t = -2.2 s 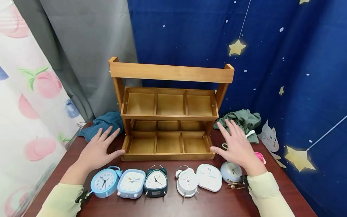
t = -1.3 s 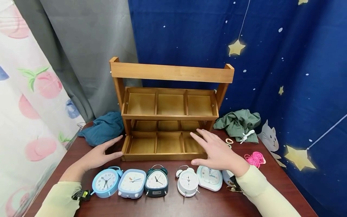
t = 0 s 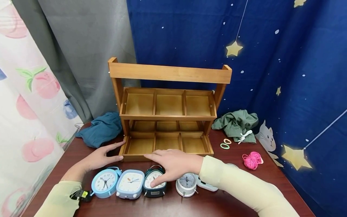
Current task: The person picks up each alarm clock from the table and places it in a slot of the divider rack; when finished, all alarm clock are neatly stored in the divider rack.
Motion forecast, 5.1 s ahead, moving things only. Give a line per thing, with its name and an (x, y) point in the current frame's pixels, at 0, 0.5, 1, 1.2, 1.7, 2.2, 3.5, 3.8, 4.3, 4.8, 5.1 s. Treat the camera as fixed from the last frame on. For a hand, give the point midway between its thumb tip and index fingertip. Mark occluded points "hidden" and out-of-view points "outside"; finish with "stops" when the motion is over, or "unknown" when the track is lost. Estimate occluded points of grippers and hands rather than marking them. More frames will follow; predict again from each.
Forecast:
light blue square alarm clock: (131, 184) (131, 184) (131, 184) (129, 184) (132, 181) (139, 155) (142, 144) stops
right hand: (144, 170) (132, 177) (127, 182) (126, 183) (129, 180) (136, 155) (138, 144) (138, 144) (143, 140) (154, 147) (156, 157)

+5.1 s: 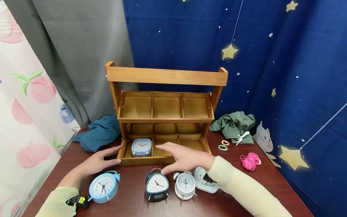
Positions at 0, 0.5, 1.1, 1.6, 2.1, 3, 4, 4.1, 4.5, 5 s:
dark green triangular alarm clock: (157, 186) (157, 186) (157, 186) (157, 180) (162, 148) (163, 140) (163, 145) stops
right hand: (154, 159) (154, 179) (151, 186) (152, 180) (157, 149) (158, 139) (158, 145) (159, 145) (167, 144) (177, 155)

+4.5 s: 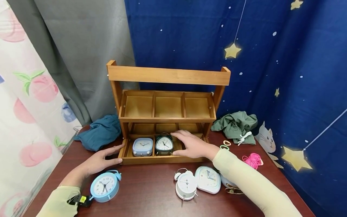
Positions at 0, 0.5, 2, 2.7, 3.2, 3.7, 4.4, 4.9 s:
white twin-bell alarm clock: (186, 184) (186, 184) (186, 185) (192, 152) (193, 142) (191, 144) (191, 147) (191, 147)
right hand: (168, 144) (178, 155) (179, 189) (186, 155) (188, 144) (187, 145) (198, 154) (201, 174)

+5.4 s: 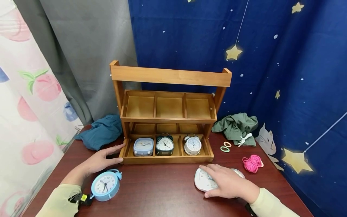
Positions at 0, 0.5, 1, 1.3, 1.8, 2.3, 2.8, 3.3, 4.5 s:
white rounded square alarm clock: (207, 180) (200, 182) (179, 149) (162, 130) (147, 108) (139, 105) (139, 107) stops
right hand: (199, 181) (192, 183) (172, 153) (155, 133) (139, 110) (131, 108) (131, 110) (131, 111) (209, 153)

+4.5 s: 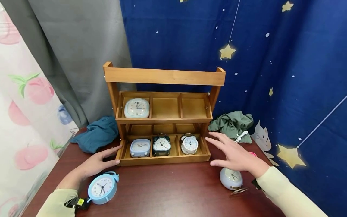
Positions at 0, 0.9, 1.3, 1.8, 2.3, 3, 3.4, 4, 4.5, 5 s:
lavender round alarm clock with metal stand: (231, 178) (231, 178) (229, 178) (220, 167) (206, 145) (183, 113) (175, 104) (167, 104) (165, 106) (165, 106)
right hand: (205, 152) (225, 177) (224, 177) (214, 168) (200, 147) (176, 113) (168, 103) (159, 103) stops

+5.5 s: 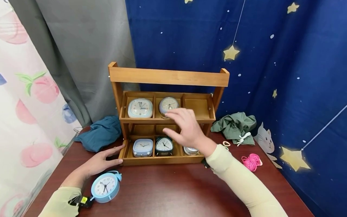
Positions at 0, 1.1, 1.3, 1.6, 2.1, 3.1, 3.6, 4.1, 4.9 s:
sky blue twin-bell alarm clock: (106, 187) (106, 187) (106, 187) (106, 187) (122, 186) (128, 185) (149, 178) (184, 141) (199, 105)
right hand: (161, 123) (110, 199) (105, 202) (108, 204) (124, 200) (121, 186) (143, 179) (179, 142) (194, 104)

